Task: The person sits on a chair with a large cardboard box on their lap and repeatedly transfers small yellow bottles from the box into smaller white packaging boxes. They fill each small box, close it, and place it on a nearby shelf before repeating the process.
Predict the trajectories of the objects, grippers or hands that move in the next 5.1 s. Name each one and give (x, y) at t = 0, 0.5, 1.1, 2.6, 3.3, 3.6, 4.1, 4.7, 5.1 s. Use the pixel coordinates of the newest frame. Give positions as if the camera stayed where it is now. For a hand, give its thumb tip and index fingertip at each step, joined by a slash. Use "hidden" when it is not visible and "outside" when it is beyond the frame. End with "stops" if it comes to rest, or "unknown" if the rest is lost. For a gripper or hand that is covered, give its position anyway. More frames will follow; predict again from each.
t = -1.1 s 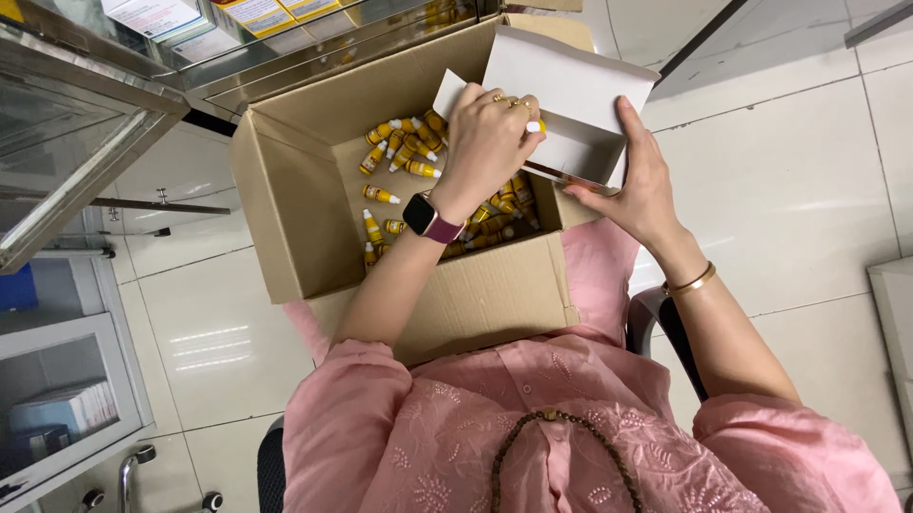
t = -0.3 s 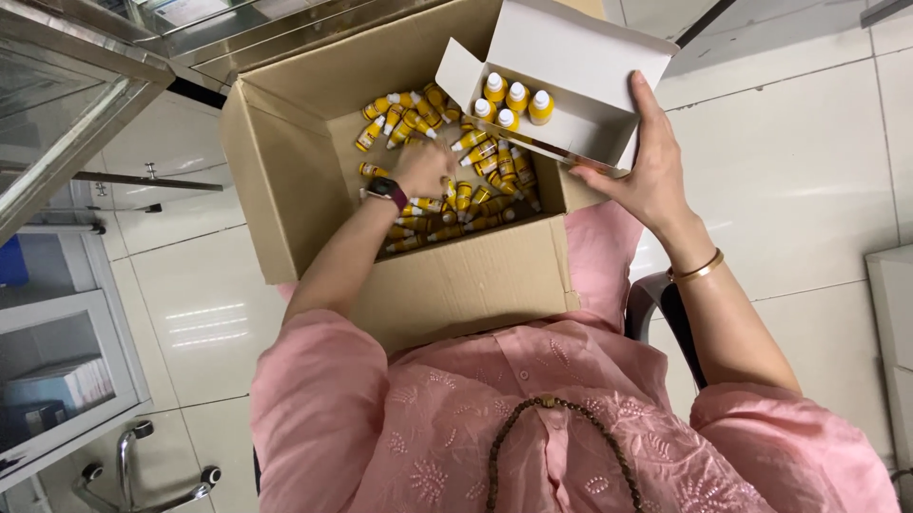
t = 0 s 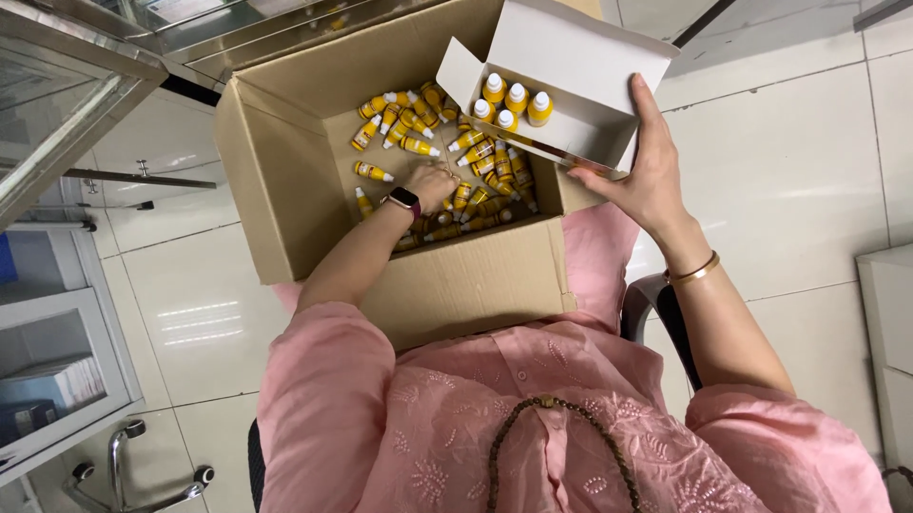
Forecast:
small yellow bottle with white cap: (427, 202) (432, 199) (403, 121) (530, 130) stops
small yellow bottle with white cap: hidden (432, 207) (432, 207) (432, 207) (432, 207) (425, 182) (376, 103) (451, 79) (573, 114)
left hand: (441, 193)/(448, 190) (437, 209)/(434, 192) (415, 109)/(411, 120) (465, 90)/(461, 108) (417, 191)/(418, 189) (427, 178)/(422, 172) (347, 69)/(377, 70) (468, 72)/(464, 69) (587, 124)/(575, 109)

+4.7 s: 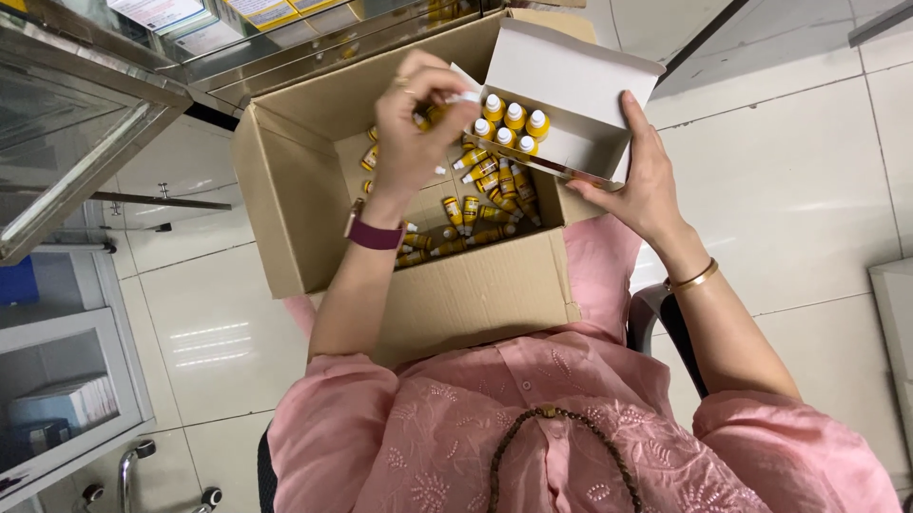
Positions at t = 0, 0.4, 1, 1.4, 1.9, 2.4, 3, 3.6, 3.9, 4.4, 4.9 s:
small yellow bottle with white cap: (447, 103) (565, 132) stops
small yellow bottle with white cap: (452, 212) (452, 212) (452, 212) (444, 219) (439, 224) (396, 143) (466, 97) (552, 148) (549, 156) stops
small yellow bottle with white cap: (405, 227) (405, 227) (405, 227) (405, 227) (405, 227) (405, 227) (405, 227) (405, 227) (403, 227) (401, 227) (385, 166)
left hand: (465, 96)/(461, 94) (580, 142)/(568, 128) (484, 113)/(479, 111) (456, 210)/(452, 210) (437, 219)/(436, 219) (393, 116)/(398, 128) (475, 94)/(468, 84) (562, 151)/(552, 138) (477, 91)/(474, 102) (399, 228)/(402, 212) (379, 148)/(391, 156)

